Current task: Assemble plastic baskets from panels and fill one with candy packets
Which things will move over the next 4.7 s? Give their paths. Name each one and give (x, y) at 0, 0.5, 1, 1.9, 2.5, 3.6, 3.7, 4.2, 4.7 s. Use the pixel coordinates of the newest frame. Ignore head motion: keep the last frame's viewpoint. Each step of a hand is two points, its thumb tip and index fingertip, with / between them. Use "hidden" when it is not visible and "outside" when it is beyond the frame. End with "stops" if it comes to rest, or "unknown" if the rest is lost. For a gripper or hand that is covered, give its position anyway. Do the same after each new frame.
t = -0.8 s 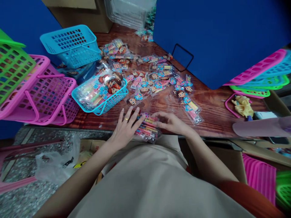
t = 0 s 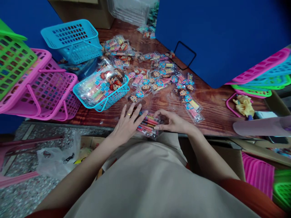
clear bag of candy packets: (148, 125) (149, 124) (149, 125) (148, 122) (148, 122) (139, 120) (136, 116) (145, 103) (151, 90)
blue plastic basket with candy: (101, 92) (101, 92) (101, 92) (101, 92) (101, 92) (101, 92) (101, 92) (102, 94) (118, 95)
left hand: (138, 128)/(147, 112) (138, 126)/(147, 110) (138, 128)/(148, 111) (142, 127)/(151, 108) (143, 126)/(150, 109) (139, 131)/(140, 112) (130, 121)/(125, 105) (94, 109)/(98, 105) (104, 103)/(104, 97)
right hand: (156, 129)/(154, 119) (154, 127)/(151, 114) (154, 127)/(149, 112) (150, 130)/(153, 121) (153, 129)/(152, 129) (141, 125)/(140, 112) (142, 124)/(141, 112) (140, 108)/(142, 100) (143, 91)/(146, 90)

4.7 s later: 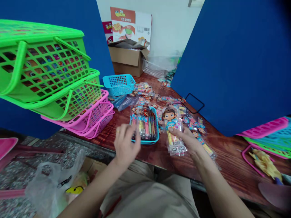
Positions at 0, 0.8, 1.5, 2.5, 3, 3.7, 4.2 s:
clear bag of candy packets: (174, 129) (153, 136) (158, 137) (160, 130) (159, 132) (158, 132) (158, 134)
blue plastic basket with candy: (145, 127) (156, 141) (157, 142) (156, 137) (157, 137) (155, 137) (153, 138)
left hand: (138, 133)/(139, 128) (147, 122)/(151, 123) (150, 132)/(152, 133) (155, 143)/(155, 134) (158, 144)/(157, 135) (157, 141)/(155, 134) (149, 139)/(151, 130)
right hand: (169, 129)/(168, 127) (162, 145)/(147, 132) (162, 146)/(146, 128) (168, 145)/(158, 128) (155, 121)/(159, 122) (158, 124)/(153, 118) (154, 136)/(149, 125)

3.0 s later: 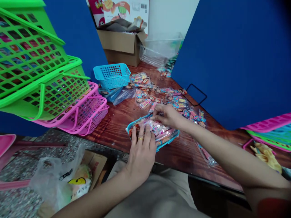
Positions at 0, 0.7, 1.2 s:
left hand: (154, 142)/(153, 132) (153, 138)/(151, 131) (144, 136)/(146, 126)
right hand: (150, 117)/(155, 118) (153, 120)/(149, 114) (149, 133)/(144, 120)

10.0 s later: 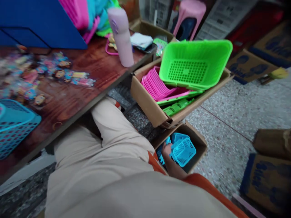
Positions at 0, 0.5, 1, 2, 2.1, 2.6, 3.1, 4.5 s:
blue plastic basket with candy: (14, 128) (22, 130) (30, 131) (44, 129) (41, 129) (34, 135) (35, 135) (43, 132)

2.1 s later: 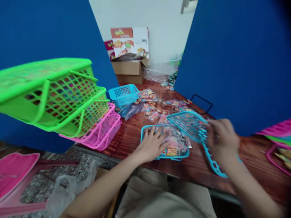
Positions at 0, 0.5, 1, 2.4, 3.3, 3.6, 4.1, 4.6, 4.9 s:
blue perforated basket lid: (191, 126) (174, 137) (164, 136) (163, 137) (165, 138) (166, 141) stops
left hand: (168, 145)/(168, 133) (162, 143)/(163, 132) (147, 134)/(147, 131) (150, 127)/(145, 126) (149, 127)/(148, 126) (148, 129)/(147, 126) (150, 169)/(154, 143) (153, 163)/(156, 146) (154, 164)/(155, 148)
right hand: (206, 127)/(204, 124) (170, 154)/(166, 149) (158, 152)/(155, 147) (169, 128)/(169, 122) (172, 126)/(167, 123) (173, 128)/(167, 124) (173, 131)/(169, 124) (176, 166)/(166, 139) (175, 165)/(167, 143)

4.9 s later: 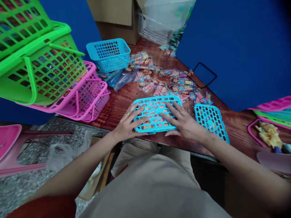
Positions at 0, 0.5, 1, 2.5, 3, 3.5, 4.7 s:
left hand: (144, 135)/(147, 120) (145, 135)/(134, 112) (140, 131)/(141, 129) (145, 132)/(146, 128) (144, 129)/(153, 128) (152, 123)/(150, 120) (159, 122)/(159, 108)
right hand: (166, 135)/(160, 115) (167, 130)/(160, 114) (166, 130)/(161, 116) (165, 132)/(159, 118) (164, 132)/(159, 118) (163, 131)/(159, 117) (170, 97)/(168, 95)

